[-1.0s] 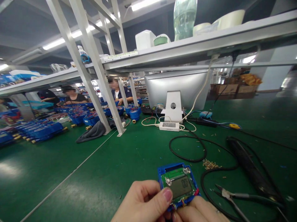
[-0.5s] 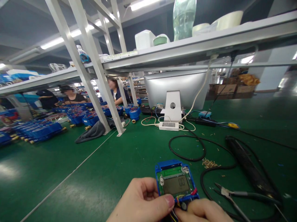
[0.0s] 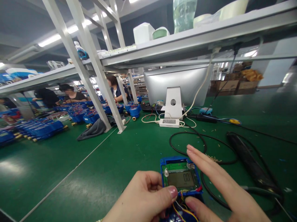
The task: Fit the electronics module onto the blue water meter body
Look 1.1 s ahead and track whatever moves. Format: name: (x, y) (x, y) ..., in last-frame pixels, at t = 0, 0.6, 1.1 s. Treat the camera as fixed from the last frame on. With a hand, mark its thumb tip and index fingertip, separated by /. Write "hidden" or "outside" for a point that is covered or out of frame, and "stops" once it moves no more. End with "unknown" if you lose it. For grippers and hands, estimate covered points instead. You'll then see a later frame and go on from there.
blue electronics module with LCD and green circuit board: (181, 178) (184, 180) (188, 182)
left hand: (183, 187)/(178, 198) (184, 204)/(182, 201) (178, 207)/(181, 198)
right hand: (196, 186)/(191, 154) (189, 179)/(180, 153) (197, 192)/(182, 162)

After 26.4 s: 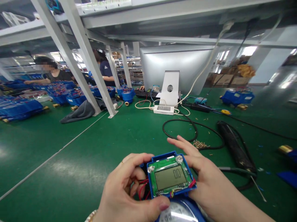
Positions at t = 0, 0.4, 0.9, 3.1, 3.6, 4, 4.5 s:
blue electronics module with LCD and green circuit board: (170, 176) (174, 180) (171, 177) (161, 163) (170, 170) (171, 173) (171, 175)
left hand: (168, 199)/(149, 159) (170, 203)/(159, 162) (164, 195)/(154, 162) (157, 181)/(156, 181) (169, 194)/(155, 180) (171, 202)/(154, 185) (177, 205)/(155, 190)
right hand: (165, 181)/(163, 167) (172, 172)/(166, 172) (182, 206)/(175, 151) unknown

